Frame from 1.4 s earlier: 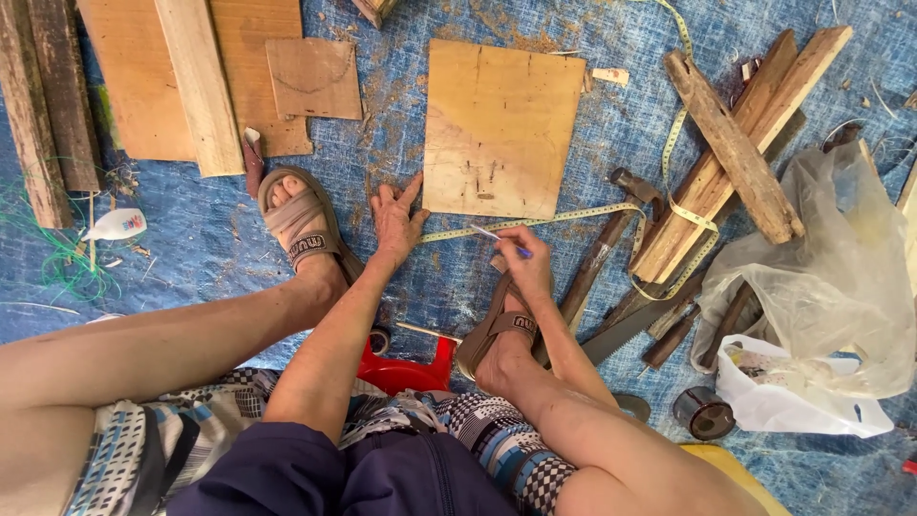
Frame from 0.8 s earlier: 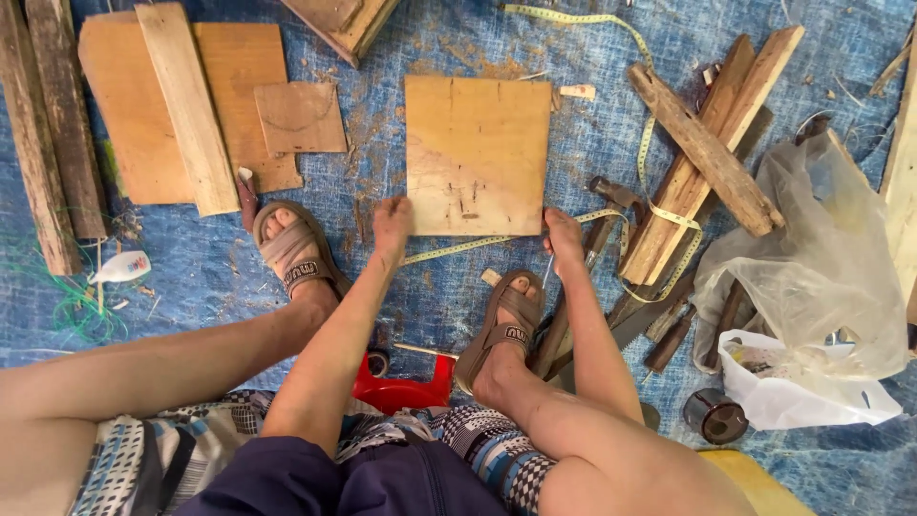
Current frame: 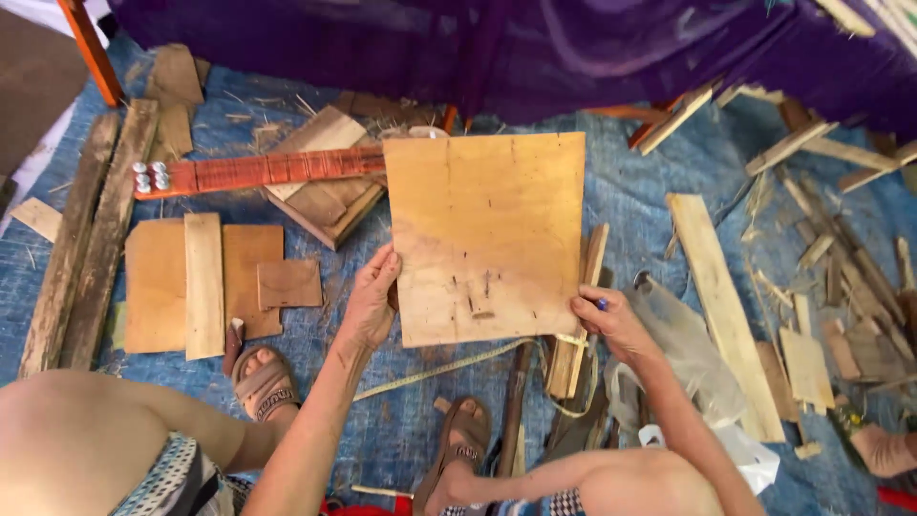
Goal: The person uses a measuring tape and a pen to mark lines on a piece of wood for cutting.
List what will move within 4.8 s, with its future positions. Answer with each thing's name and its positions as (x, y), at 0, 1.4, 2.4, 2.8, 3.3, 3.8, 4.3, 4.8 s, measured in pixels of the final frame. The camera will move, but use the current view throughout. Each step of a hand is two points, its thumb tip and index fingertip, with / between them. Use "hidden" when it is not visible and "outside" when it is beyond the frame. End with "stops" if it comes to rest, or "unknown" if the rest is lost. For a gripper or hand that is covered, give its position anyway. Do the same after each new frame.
square plywood board with pen marks: (486, 238) (476, 281) (508, 292) (508, 294) (507, 290) (505, 291) (526, 301) (533, 309)
white and blue ballpoint pen: (598, 302) (711, 290) (642, 276) (646, 280) (650, 278) (665, 302) (603, 293) (587, 284)
left hand: (396, 256)/(405, 243) (368, 254)/(404, 259) (389, 253)/(398, 260) (390, 255)/(398, 265) (385, 253)/(395, 263) (383, 255)/(393, 267) (412, 265)/(422, 276) (431, 268)/(457, 284)
right hand: (568, 301)/(582, 319) (809, 271)/(744, 279) (645, 268)/(624, 268) (650, 271)/(630, 274) (656, 274)/(634, 271) (678, 291)/(647, 295) (613, 305)/(609, 287) (592, 299)/(588, 283)

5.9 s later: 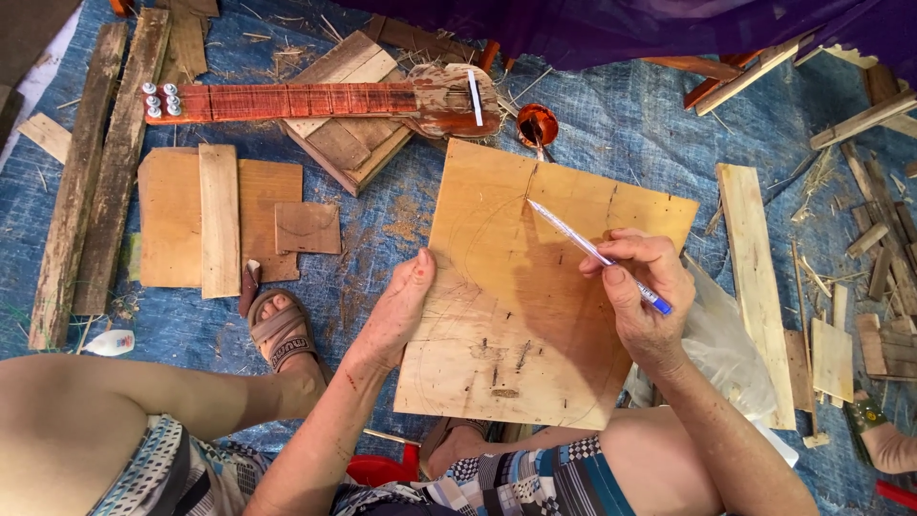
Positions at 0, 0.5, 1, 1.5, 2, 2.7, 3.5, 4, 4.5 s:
square plywood board with pen marks: (537, 287) (525, 282) (522, 280) (521, 281) (521, 281) (508, 265) (491, 257) (493, 259) (510, 278)
white and blue ballpoint pen: (599, 257) (687, 243) (669, 246) (649, 265) (645, 261) (657, 285) (638, 309) (662, 294) (659, 268)
left hand: (423, 250)/(443, 264) (412, 248)/(427, 257) (411, 243)/(422, 252) (402, 237)/(410, 253) (402, 240)/(410, 254) (381, 222)/(402, 234) (358, 213)/(375, 229) (361, 223)/(390, 235) (390, 232)/(403, 245)
right hand: (605, 266)/(601, 254) (706, 252)/(706, 241) (686, 253)/(681, 245) (658, 258)/(650, 260) (657, 258)/(646, 257) (666, 283)/(658, 281) (648, 304)/(638, 304) (684, 292)/(668, 285) (638, 245)/(628, 244)

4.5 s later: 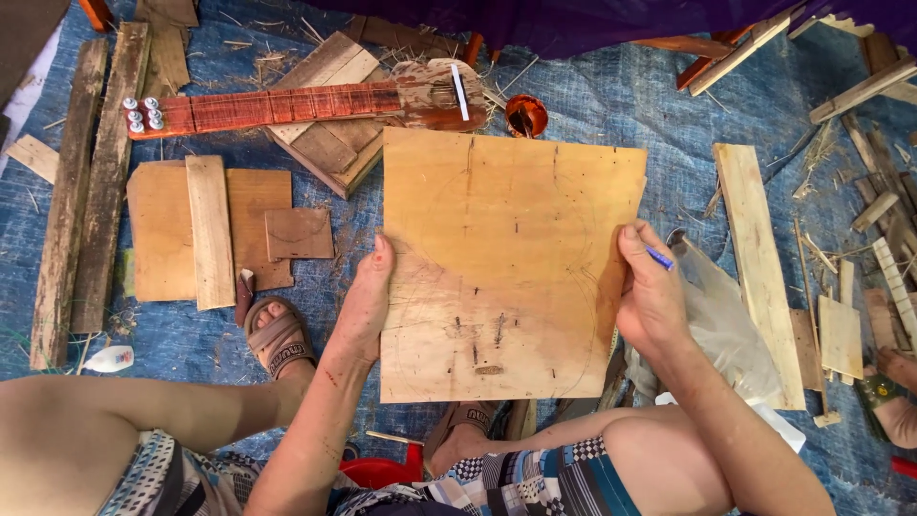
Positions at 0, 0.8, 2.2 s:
square plywood board with pen marks: (504, 268) (508, 288) (464, 237)
white and blue ballpoint pen: (652, 252) (648, 278) (596, 282)
left hand: (382, 227)/(398, 239) (387, 245)/(427, 245) (321, 232)/(367, 226)
right hand: (630, 230)/(620, 229) (631, 255)/(624, 258) (571, 275)/(567, 272)

